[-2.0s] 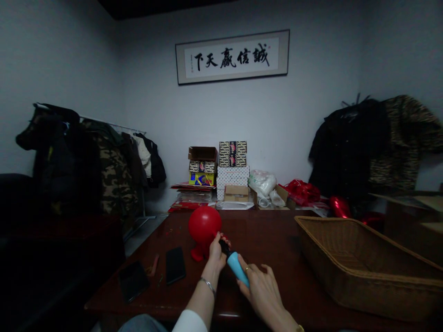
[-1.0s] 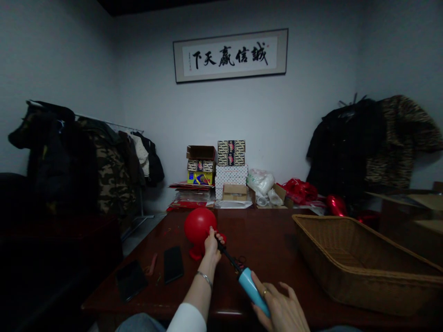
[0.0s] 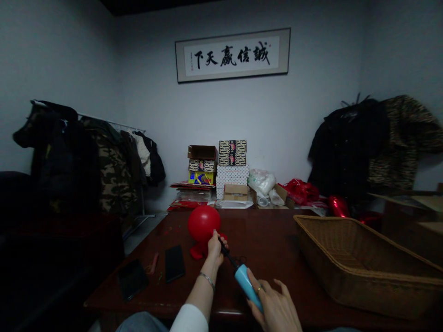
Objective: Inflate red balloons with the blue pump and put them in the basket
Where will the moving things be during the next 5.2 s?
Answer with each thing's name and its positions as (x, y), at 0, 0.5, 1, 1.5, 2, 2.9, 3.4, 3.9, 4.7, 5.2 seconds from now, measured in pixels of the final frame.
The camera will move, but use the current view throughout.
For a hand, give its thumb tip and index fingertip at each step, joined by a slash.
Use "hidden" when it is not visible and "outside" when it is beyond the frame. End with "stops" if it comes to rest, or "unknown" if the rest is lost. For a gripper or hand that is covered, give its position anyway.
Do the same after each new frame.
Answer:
blue hand pump: (244, 279) (247, 282) (236, 268) (248, 285) (240, 270) (249, 286) (238, 266) (244, 279) (239, 268) (242, 275)
right hand: (256, 299)/(248, 271) (260, 304)/(251, 276) (245, 282)/(239, 259) (262, 311)/(252, 284) (249, 286)/(242, 261) (263, 311)/(253, 284) (247, 281)/(241, 257) (256, 297)/(247, 270) (249, 283)/(241, 259) (254, 296)/(245, 269)

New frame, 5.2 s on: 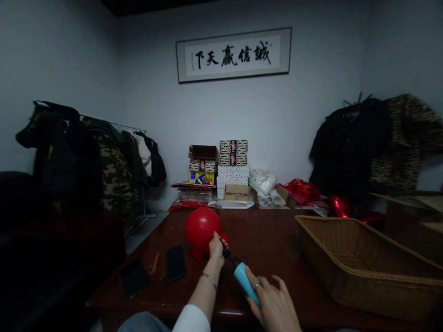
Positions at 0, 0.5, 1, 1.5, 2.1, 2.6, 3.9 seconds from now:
blue hand pump: (244, 276) (251, 284) (238, 266) (250, 284) (242, 275) (237, 269) (237, 271)
right hand: (255, 296)/(246, 269) (266, 308)/(254, 278) (248, 283)/(240, 259) (264, 308)/(252, 278) (254, 293)/(244, 266) (248, 285)/(240, 261) (248, 286)/(240, 262)

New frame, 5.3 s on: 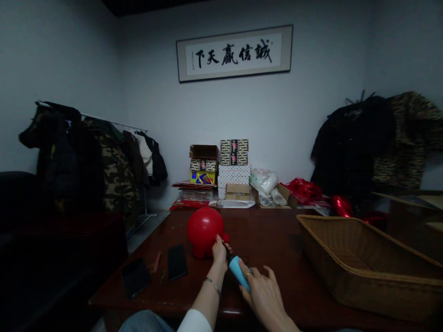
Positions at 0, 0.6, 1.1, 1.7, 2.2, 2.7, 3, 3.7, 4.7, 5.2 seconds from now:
blue hand pump: (237, 269) (254, 285) (249, 274) (244, 262) (256, 273) (247, 262) (240, 258) (245, 260) (274, 262) (279, 257)
right hand: (247, 285)/(240, 260) (265, 312)/(254, 281) (258, 298)/(248, 272) (250, 287)/(243, 262) (266, 308)/(255, 278) (256, 288)/(247, 264) (249, 280)/(241, 257) (253, 285)/(246, 261) (283, 278)/(278, 263) (287, 271)/(283, 257)

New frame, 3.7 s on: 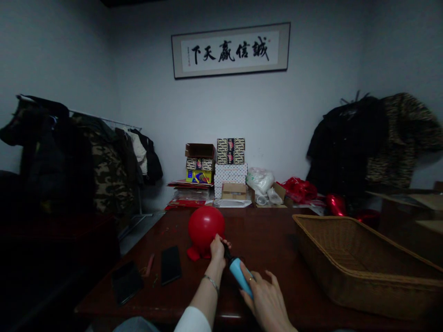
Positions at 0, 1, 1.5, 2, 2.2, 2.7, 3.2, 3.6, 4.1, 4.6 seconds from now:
red balloon: (206, 227) (202, 227) (202, 229) (203, 231) (204, 231) (202, 231) (231, 225) (248, 241) (229, 270) (233, 252)
blue hand pump: (238, 271) (270, 269) (276, 263) (279, 260) (278, 260) (284, 272) stops
left hand: (219, 234)/(222, 239) (213, 237)/(215, 242) (213, 241)/(215, 248) (213, 245)/(216, 251) (213, 244)/(216, 250) (215, 236)/(217, 245) (228, 236)/(225, 247) (233, 251)/(227, 265) (228, 254)/(236, 243) (226, 249)/(226, 239)
right hand: (248, 289)/(241, 264) (279, 280)/(274, 265) (283, 272)/(279, 258) (284, 271)/(280, 256) (283, 270)/(279, 254) (266, 260)/(264, 242) (236, 255)/(238, 230) (234, 257)/(236, 232) (233, 270)/(237, 237) (227, 271)/(240, 241)

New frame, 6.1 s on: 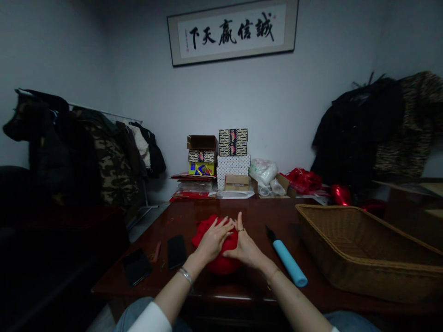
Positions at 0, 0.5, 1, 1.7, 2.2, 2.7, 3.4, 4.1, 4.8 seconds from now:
small rubber band: hidden hidden hidden hidden (243, 259) (232, 239) (229, 236) (231, 232) (228, 235)
left hand: (228, 234)/(235, 226) (218, 235)/(224, 229) (215, 235)/(221, 229) (217, 236)/(222, 231) (220, 237)/(224, 231) (225, 239)/(230, 229) (223, 240)/(230, 234) stops
right hand: (224, 252)/(242, 214) (242, 239)/(246, 223) (251, 257)/(248, 247) (245, 269)/(241, 262) (246, 259)/(242, 261) (234, 240)/(231, 241) (232, 240)/(228, 231) (235, 236)/(230, 232) (232, 239)/(228, 236)

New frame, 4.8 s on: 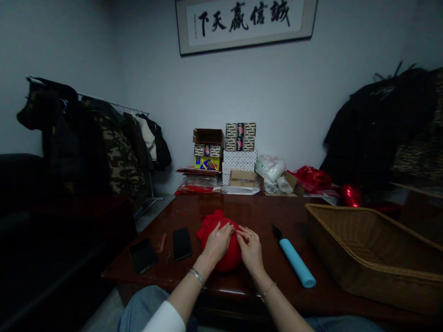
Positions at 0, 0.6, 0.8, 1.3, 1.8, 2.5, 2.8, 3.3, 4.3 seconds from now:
left hand: (230, 234)/(235, 230) (234, 236)/(239, 230) (235, 238)/(242, 233) (234, 236)/(239, 229) (229, 237)/(238, 232) (232, 235)/(237, 224) (229, 234)/(234, 220) (228, 233)/(233, 221) (226, 240)/(234, 236)

